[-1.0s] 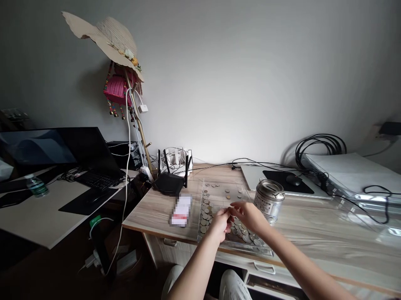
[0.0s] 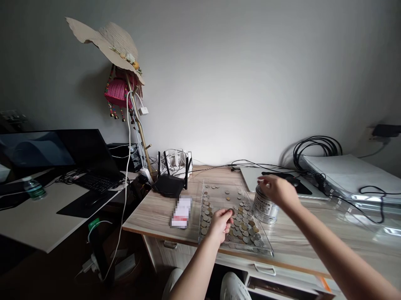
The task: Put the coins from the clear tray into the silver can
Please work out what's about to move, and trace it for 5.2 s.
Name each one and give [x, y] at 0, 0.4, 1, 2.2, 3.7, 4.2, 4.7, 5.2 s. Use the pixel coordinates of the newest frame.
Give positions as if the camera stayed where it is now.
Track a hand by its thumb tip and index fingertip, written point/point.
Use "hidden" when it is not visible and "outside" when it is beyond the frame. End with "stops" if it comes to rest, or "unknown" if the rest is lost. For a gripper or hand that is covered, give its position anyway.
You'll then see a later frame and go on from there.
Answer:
handful of coins: [230, 220] [229, 218] [230, 220] [229, 220] [228, 214] [225, 216] [223, 216] hidden
left hand: [233, 210]/[233, 214] [229, 209]/[232, 211] [234, 213]/[232, 214] [232, 211]/[230, 213] [230, 209]/[230, 206] [220, 204]/[228, 207] [217, 203]/[224, 205] [215, 201]/[226, 201]
right hand: [257, 186]/[256, 183] [234, 208]/[230, 208] [270, 185]/[268, 184] [269, 185]/[269, 185] [238, 204]/[235, 204] [258, 186]/[256, 184] [250, 191]/[246, 186] [244, 200]/[238, 199]

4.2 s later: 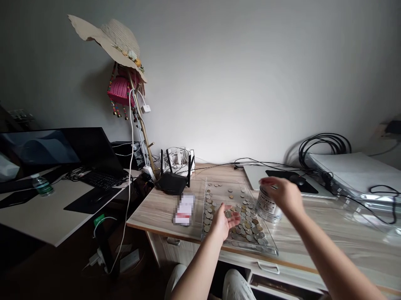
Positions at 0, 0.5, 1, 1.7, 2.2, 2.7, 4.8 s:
left hand: [223, 203]/[231, 206] [220, 202]/[227, 203] [218, 199]/[229, 200] [235, 204]/[233, 200] [227, 227]/[226, 223] [229, 238]/[232, 236] [223, 204]/[230, 211]
right hand: [263, 184]/[261, 182] [254, 190]/[250, 185] [248, 198]/[242, 197] [243, 195]/[240, 195] [242, 228]/[244, 226] unknown

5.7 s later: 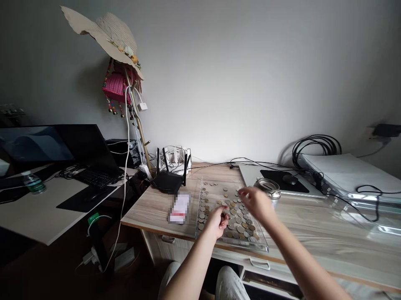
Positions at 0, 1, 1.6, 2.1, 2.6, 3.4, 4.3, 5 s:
right hand: [242, 194]/[240, 193] [229, 204]/[227, 205] [263, 179]/[261, 180] [228, 207]/[228, 206] [263, 180]/[263, 181] [230, 206]/[228, 206] [231, 205]/[228, 202] [270, 183]/[268, 183]

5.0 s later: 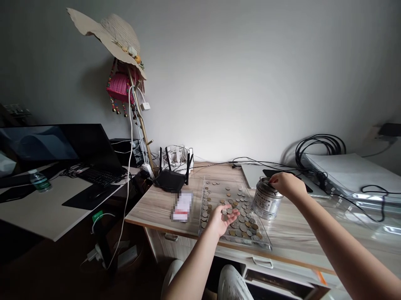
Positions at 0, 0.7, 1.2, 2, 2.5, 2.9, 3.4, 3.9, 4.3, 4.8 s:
left hand: [227, 206]/[230, 206] [226, 204]/[230, 205] [224, 203]/[229, 204] [221, 202]/[231, 205] [221, 202]/[231, 205] [220, 201]/[226, 206] [221, 201]/[231, 204] [216, 198]/[228, 205] [215, 199]/[229, 202] [213, 199]/[227, 201]
right hand: [273, 183]/[271, 183] [241, 195]/[240, 196] [268, 180]/[267, 178] [260, 180]/[261, 181] [265, 179]/[264, 178] [229, 211]/[225, 211] [271, 182]/[269, 182] [222, 212]/[218, 209] [262, 178]/[261, 178] [264, 182]/[261, 180]

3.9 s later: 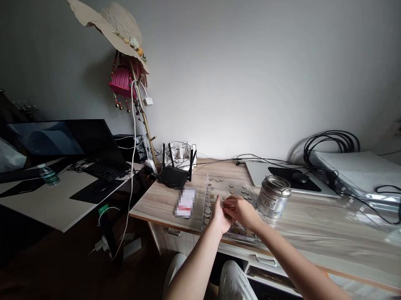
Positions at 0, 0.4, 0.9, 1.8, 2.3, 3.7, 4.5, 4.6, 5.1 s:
handful of coins: hidden hidden hidden hidden hidden hidden [228, 210] [229, 212] [235, 217]
left hand: [220, 195]/[232, 203] [219, 197]/[233, 200] [217, 196]/[231, 199] [222, 197]/[234, 199] [230, 213]/[225, 206] unknown
right hand: [226, 209]/[222, 207] [268, 176]/[267, 176] [270, 180]/[268, 178] [279, 180]/[280, 185] [232, 214]/[229, 207] [236, 234]/[231, 234] [237, 206]/[240, 210] [233, 204]/[236, 210] [274, 179]/[272, 178]

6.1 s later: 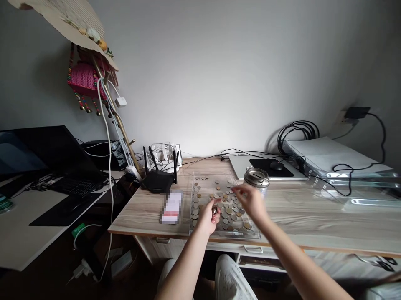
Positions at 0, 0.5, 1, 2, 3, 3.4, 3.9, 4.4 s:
left hand: [215, 198]/[222, 199] [214, 202]/[217, 200] [213, 200]/[218, 200] [216, 201]/[218, 199] [213, 198]/[219, 199] [217, 201]/[220, 201] [218, 207]/[221, 202] [213, 195]/[224, 204]
right hand: [235, 187]/[233, 189] [251, 171]/[249, 169] [227, 194]/[224, 195] [219, 205]/[219, 205] [221, 203]/[220, 201] [221, 206]/[222, 207] [252, 170]/[253, 171] [225, 199]/[222, 198]

